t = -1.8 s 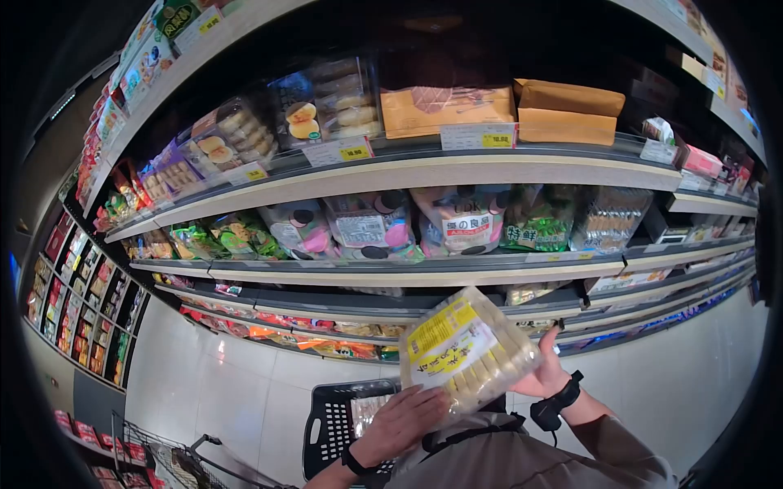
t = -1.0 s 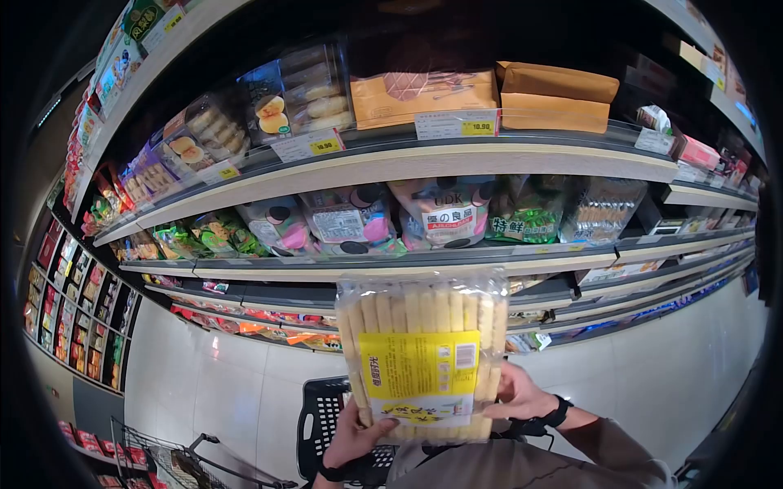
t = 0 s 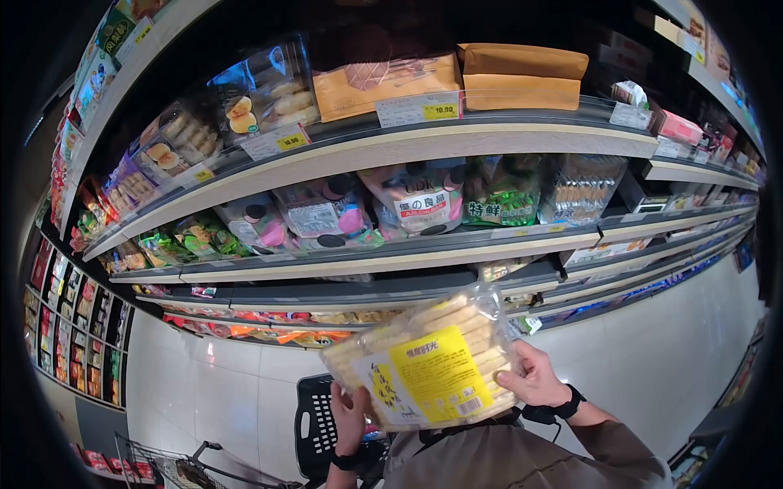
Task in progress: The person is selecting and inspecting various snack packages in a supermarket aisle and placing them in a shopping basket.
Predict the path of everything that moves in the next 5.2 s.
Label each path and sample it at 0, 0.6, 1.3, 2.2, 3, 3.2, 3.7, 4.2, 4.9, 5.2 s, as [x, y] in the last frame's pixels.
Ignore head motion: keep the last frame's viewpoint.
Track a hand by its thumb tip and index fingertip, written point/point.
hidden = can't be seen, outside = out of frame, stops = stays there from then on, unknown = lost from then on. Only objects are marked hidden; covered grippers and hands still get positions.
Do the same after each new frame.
yellow-label rice cracker pack: [422, 363] [378, 356] [366, 352] [387, 349] [400, 345] [396, 345] [390, 346] [382, 347] [380, 347] [387, 345]
left hand: [360, 388]/[352, 377] [310, 411]/[313, 399] [294, 413]/[299, 400] [311, 412]/[317, 398] [322, 405]/[328, 397] [319, 406]/[326, 398] [315, 406]/[322, 398] stops
right hand: [498, 378]/[498, 360] [481, 356]/[475, 332] [483, 357]/[469, 327] [521, 346]/[491, 323] [529, 344]/[503, 328] [526, 346]/[497, 325] [515, 351]/[491, 328] [502, 346]/[483, 327] [498, 346]/[478, 331] [505, 347]/[484, 335]

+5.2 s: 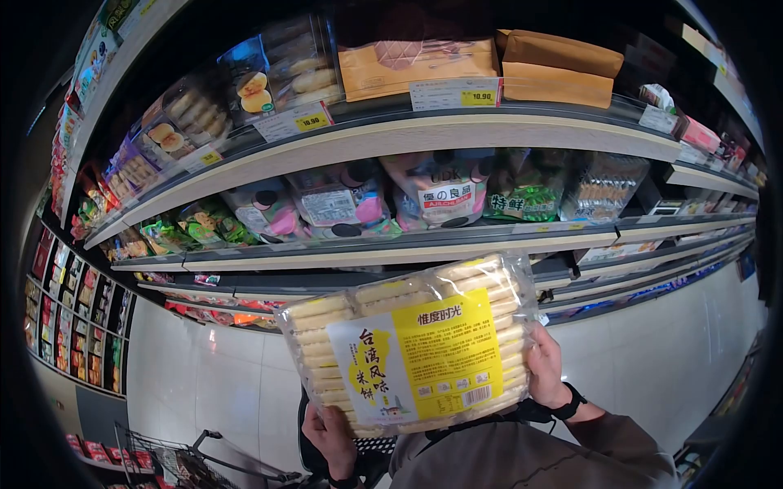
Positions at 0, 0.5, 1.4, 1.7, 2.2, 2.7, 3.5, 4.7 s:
yellow-label rice cracker pack: [410, 345] [403, 343] [401, 349] [405, 344] [395, 342] stops
right hand: [533, 348]/[510, 335] [527, 345]/[504, 333] [522, 350]/[501, 338] [526, 346]/[505, 336] [517, 342]/[494, 327] [513, 344]/[491, 330] stops

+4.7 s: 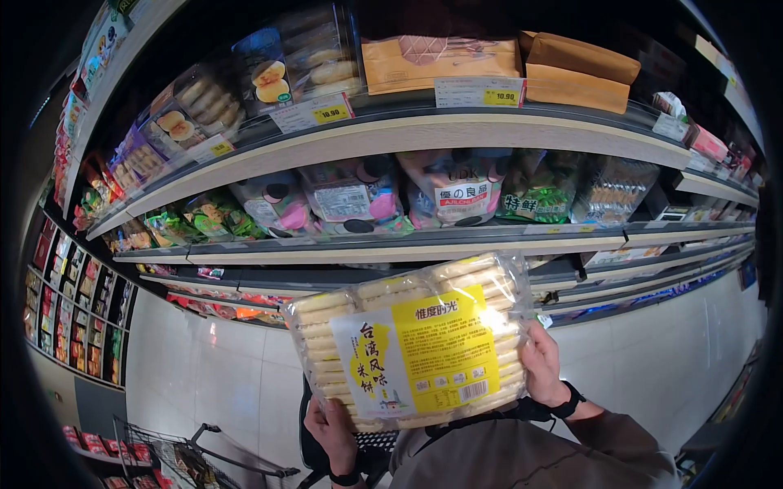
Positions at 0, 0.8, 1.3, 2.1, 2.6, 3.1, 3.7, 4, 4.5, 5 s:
yellow-label rice cracker pack: [407, 341] [389, 342] [390, 345] [401, 346] [397, 346] [401, 346] [406, 347] [406, 346] [404, 344] [399, 346]
right hand: [527, 347]/[507, 335] [508, 340]/[490, 330] [509, 344]/[489, 333] [516, 348]/[497, 337] [512, 345]/[492, 331] [516, 347]/[496, 332] [522, 348]/[502, 335] [522, 346]/[502, 333] [518, 346]/[499, 331] [514, 346]/[495, 331]

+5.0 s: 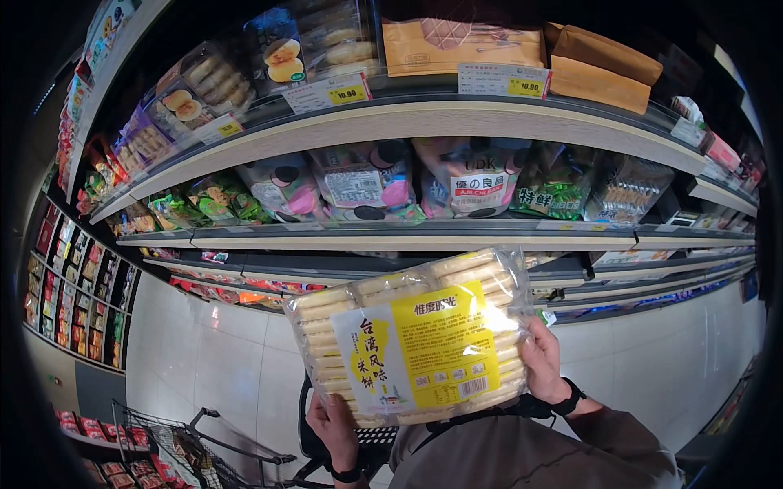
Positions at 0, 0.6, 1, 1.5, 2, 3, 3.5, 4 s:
yellow-label rice cracker pack: [409, 339] [414, 340] [416, 342] [421, 339] [417, 340] [423, 342] [430, 340] [424, 341]
right hand: [527, 344]/[507, 328] [532, 348]/[512, 331] [533, 346]/[514, 331] [539, 347]/[519, 331] [536, 345]/[517, 328] [539, 348]/[522, 333] [546, 350]/[528, 337] [539, 348]/[522, 333]

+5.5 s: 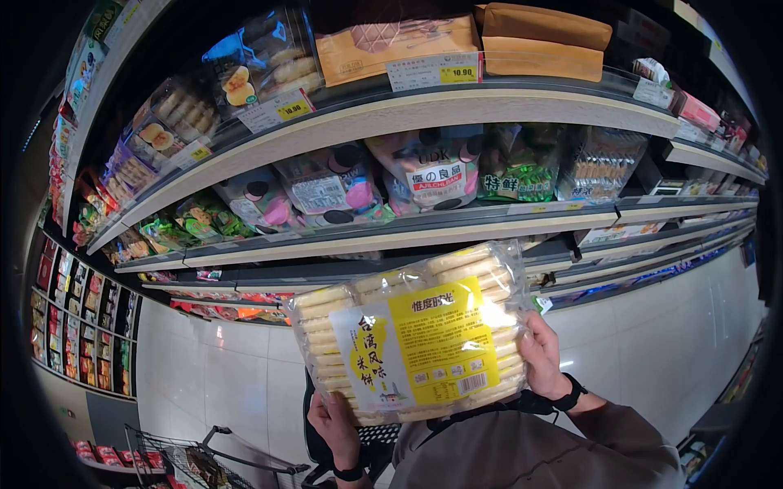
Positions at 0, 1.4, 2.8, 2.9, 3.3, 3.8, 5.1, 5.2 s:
yellow-label rice cracker pack: [411, 335] [426, 339] [326, 399] [332, 403] [410, 395] stops
black shopping basket: [366, 439] [366, 439] [366, 439] [366, 439] [366, 439] [366, 439] [421, 431] [415, 431]
left hand: [331, 393]/[339, 385] [341, 398]/[349, 388] [320, 408]/[313, 413] [327, 410]/[319, 413] [399, 415]/[390, 416] [411, 471]/[396, 457] outside outside
right hand: [525, 337]/[508, 328] [542, 344]/[525, 335] [460, 363]/[465, 354] [456, 363]/[461, 354] [463, 373]/[469, 364] [520, 345]/[521, 338] [531, 231]/[530, 231] [523, 233]/[522, 229]

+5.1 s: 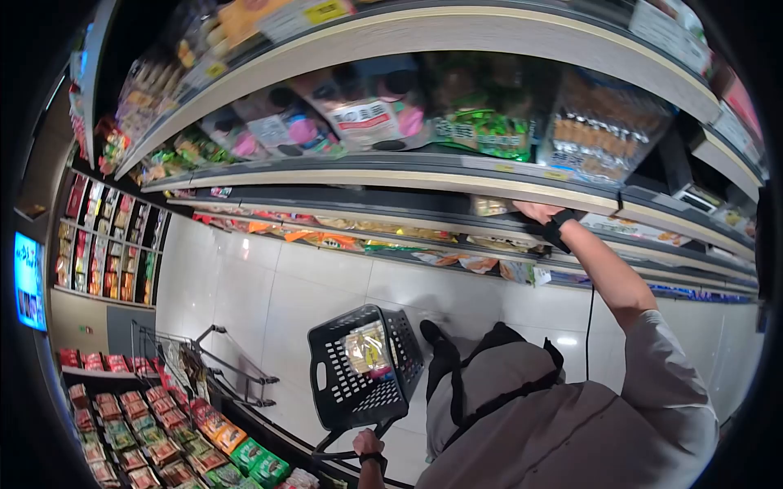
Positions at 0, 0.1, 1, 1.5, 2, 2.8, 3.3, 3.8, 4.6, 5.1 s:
black shopping basket: [358, 369] [356, 368] [352, 336] [350, 343] [351, 355] [425, 351] stops
green-label rice cracker pack: [499, 207] [494, 205] [495, 208] [504, 213] [508, 218] [502, 234] [480, 238] [462, 236] [460, 250] [463, 254]
red and white snack box: [606, 226] [606, 226] [606, 226] [606, 226] [606, 226] [606, 226] [619, 236] [630, 228] stops
left hand: [375, 441]/[370, 437] [373, 438]/[369, 435] [336, 411]/[338, 413] [343, 423]/[342, 419] [349, 431]/[345, 430] [465, 246]/[478, 252] [456, 254]/[458, 254] [433, 254]/[433, 248] [436, 279]/[433, 263] [438, 285]/[433, 267]
right hand: [512, 193]/[513, 192] [504, 193]/[507, 188] [488, 205]/[494, 196] [507, 220]/[506, 201] [497, 232]/[488, 207] [502, 285]/[496, 268] [626, 245]/[631, 224] [620, 212]/[625, 200] [608, 215]/[611, 200] [609, 249]/[619, 225]

